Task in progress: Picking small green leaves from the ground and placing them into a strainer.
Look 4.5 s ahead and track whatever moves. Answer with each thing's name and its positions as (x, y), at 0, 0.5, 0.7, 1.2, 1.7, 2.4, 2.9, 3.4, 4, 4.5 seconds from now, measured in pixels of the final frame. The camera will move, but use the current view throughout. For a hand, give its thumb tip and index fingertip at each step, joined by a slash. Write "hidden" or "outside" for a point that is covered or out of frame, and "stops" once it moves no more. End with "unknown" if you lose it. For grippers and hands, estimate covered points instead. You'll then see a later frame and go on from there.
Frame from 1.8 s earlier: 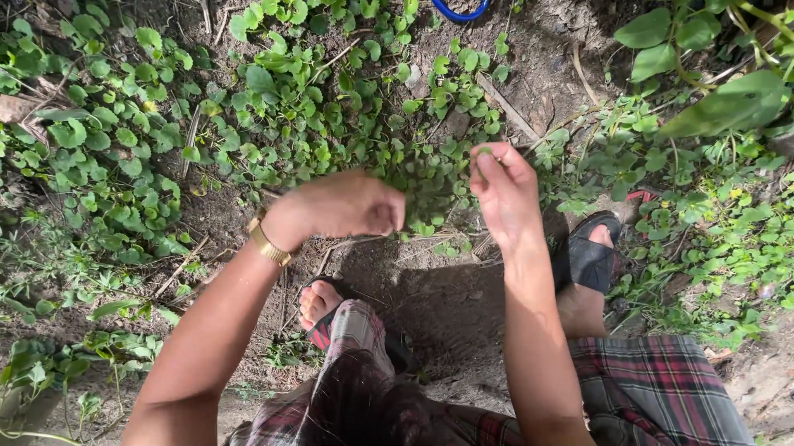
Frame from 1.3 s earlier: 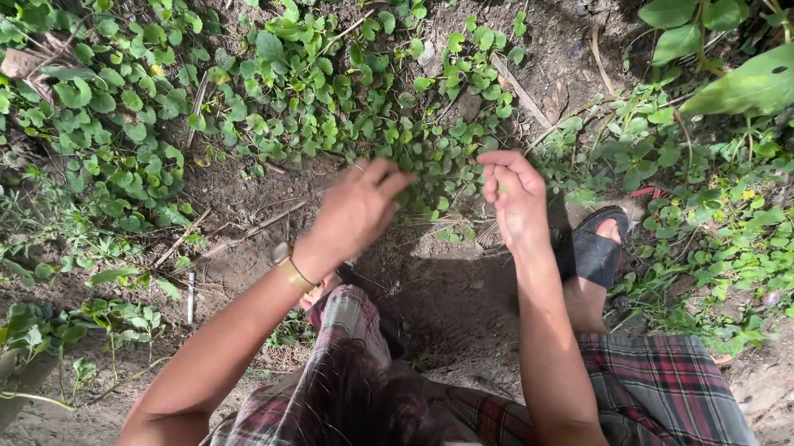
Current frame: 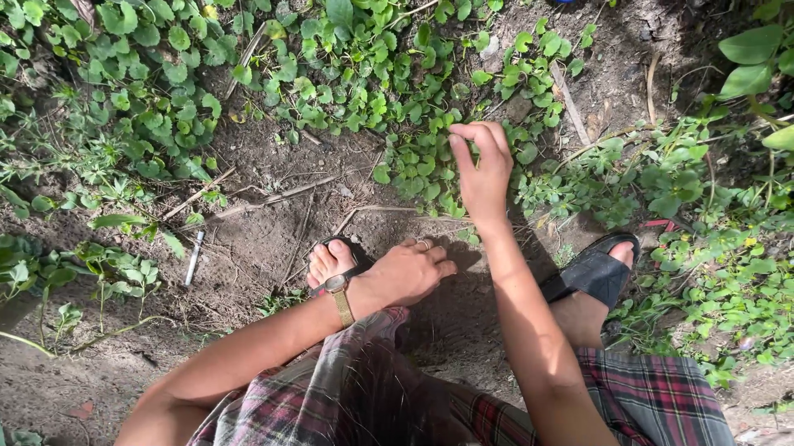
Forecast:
small bunch of green leaves: hidden hidden hidden hidden hidden hidden (482, 162) (471, 184) (459, 207) (492, 193)
left hand: (437, 274)/(448, 267) (407, 175)/(417, 148) (410, 180)/(417, 169) (408, 177)/(414, 157) (408, 172)/(413, 149) (433, 140)/(431, 132) (401, 142)/(399, 121) (393, 194)/(392, 181) (420, 185)/(425, 169) (430, 179)/(430, 170)
right hand: (450, 140)/(453, 131) (464, 151)/(461, 139) (450, 161)/(447, 131) (439, 156)/(439, 133) (455, 190)/(453, 188) (456, 136)/(456, 116) (459, 156)/(461, 157) (465, 187)/(451, 174) (442, 210)/(448, 203) (474, 193)/(482, 191)

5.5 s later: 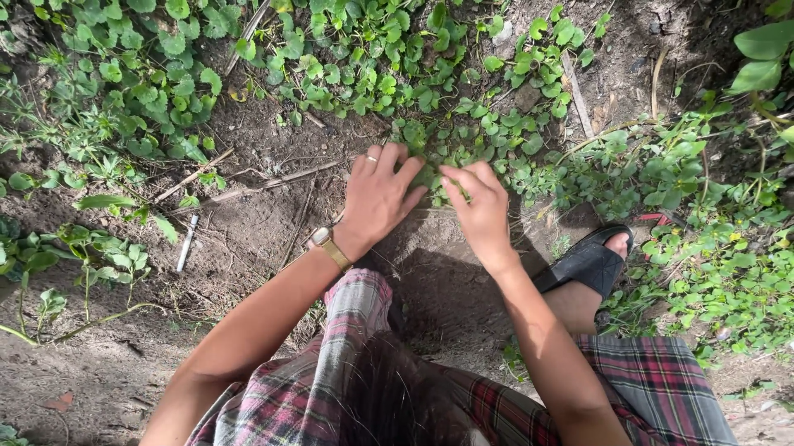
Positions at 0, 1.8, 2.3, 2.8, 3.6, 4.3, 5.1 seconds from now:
small bunch of green leaves: hidden hidden hidden hidden hidden (571, 154) (533, 151)
left hand: (420, 189)/(418, 165) outside outside (480, 157)/(506, 138) (511, 135)/(501, 121) (515, 144)/(511, 134) (471, 132)/(481, 131)

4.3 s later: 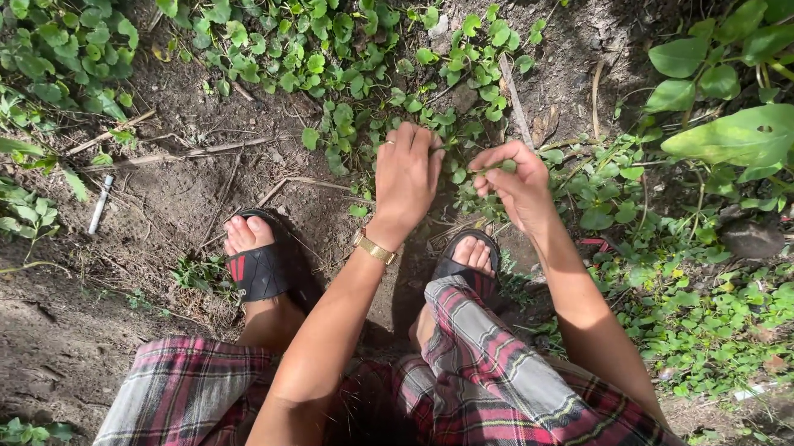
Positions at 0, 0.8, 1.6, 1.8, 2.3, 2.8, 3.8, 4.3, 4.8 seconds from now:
small bunch of green leaves: (505, 166) (471, 161) (467, 188) (499, 173) (468, 133) (488, 153) (466, 66) (454, 14) hidden
left hand: (439, 155)/(432, 144) (387, 142)/(396, 141) (412, 141)/(413, 121) (416, 133)/(416, 118) (404, 120)/(401, 115) (389, 131)/(378, 115) (407, 132)/(400, 112) (396, 121)/(387, 106) (345, 61)/(331, 51)
right hand: (487, 171)/(486, 161) (454, 157)/(466, 156) (445, 187)/(449, 180) (474, 176)/(472, 176) (445, 128)/(447, 110) (459, 159)/(464, 157) (510, 27)/(494, 16) (432, 11)/(440, 1) (348, 29)/(331, 49)

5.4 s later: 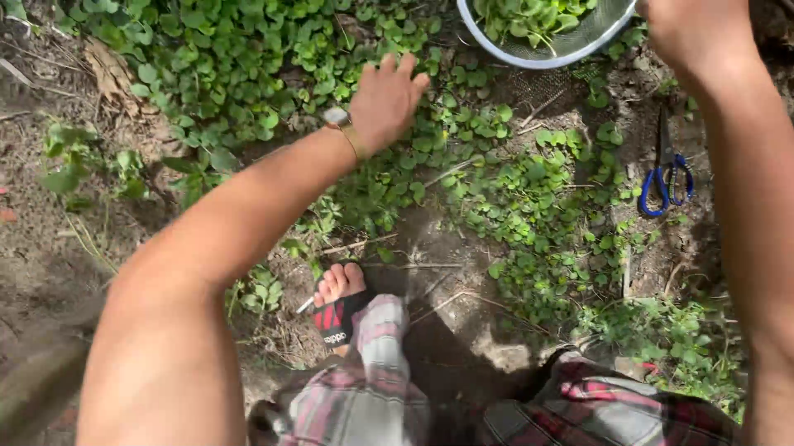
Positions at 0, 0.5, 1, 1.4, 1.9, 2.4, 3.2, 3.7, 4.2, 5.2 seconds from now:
small bunch of green leaves: hidden hidden hidden (497, 93) (501, 79) (505, 65) (484, 66) (521, 64) (511, 66) (499, 85)
left hand: (407, 96)/(417, 84) (405, 59)/(420, 51) (401, 155)/(399, 146) (410, 178)/(410, 162) (411, 171)/(413, 160) (421, 163)/(420, 149) (424, 177)/(422, 166) (444, 77)/(431, 56) (433, 70)/(424, 64) (428, 116)/(422, 113)
right hand: outside/(652, 8) (561, 180)/(554, 157) (448, 69)/(457, 45) (469, 92)/(472, 91) (443, 71)/(450, 53) (481, 66)/(476, 64) (462, 67)/(468, 57) (495, 58)/(496, 53) (488, 65)/(488, 28) (475, 88)/(477, 85)

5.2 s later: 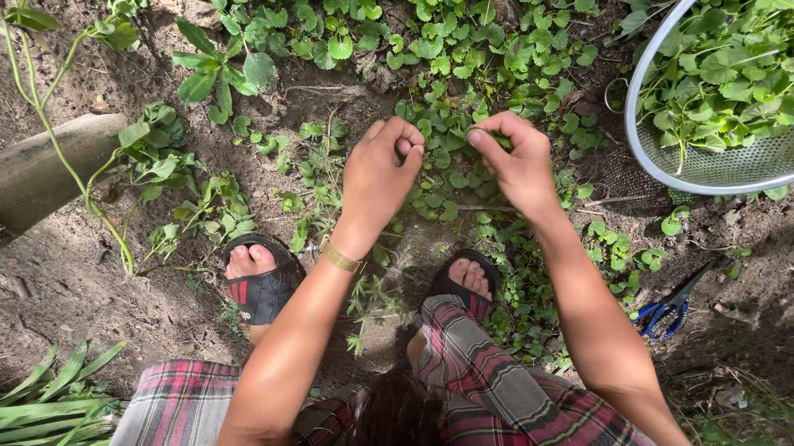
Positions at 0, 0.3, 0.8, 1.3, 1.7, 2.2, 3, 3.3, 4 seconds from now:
small bunch of green leaves: (501, 140) (525, 154) (496, 156) (469, 157) (521, 167) (531, 160) hidden hidden (546, 104)
left hand: (418, 148)/(413, 143) (407, 163)/(403, 139) (422, 143)/(420, 124) (414, 153)/(402, 137) (464, 165)/(478, 138) (497, 152)/(496, 146) (540, 89)/(535, 66) (517, 80)/(508, 71) (516, 83)/(505, 81)
right hand: (477, 133)/(480, 131) (502, 148)/(499, 133) (456, 129)/(456, 107) (458, 160)/(456, 150) (514, 168)/(508, 165) (524, 162)/(518, 158) (558, 105)/(576, 77) (537, 101)/(560, 75) (527, 110)/(539, 77)

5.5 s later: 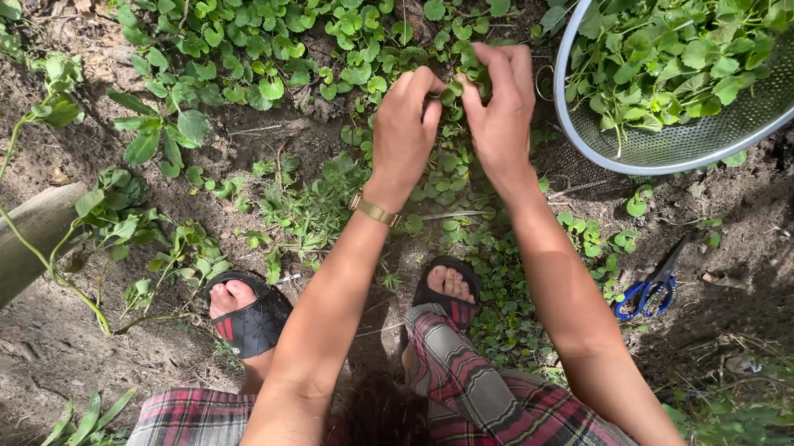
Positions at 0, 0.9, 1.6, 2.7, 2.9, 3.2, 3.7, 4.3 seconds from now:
small bunch of green leaves: (476, 82) (579, 133) hidden hidden hidden hidden hidden hidden
small bunch of green leaves: (447, 90) (420, 112) hidden hidden hidden hidden hidden hidden
left hand: (437, 100)/(433, 89) (437, 124)/(427, 118) (327, 212)/(333, 197) (311, 196)/(330, 164) (304, 196)/(325, 166) (305, 197)/(322, 168) (296, 198)/(313, 167) (316, 206)/(318, 202)
right hand: (465, 78)/(480, 42) (567, 141)/(563, 138) (437, 221)/(428, 208) (391, 210)/(390, 187) (387, 213)/(383, 187) (382, 206)/(375, 185) (396, 195)/(391, 189) (374, 210)/(367, 191)

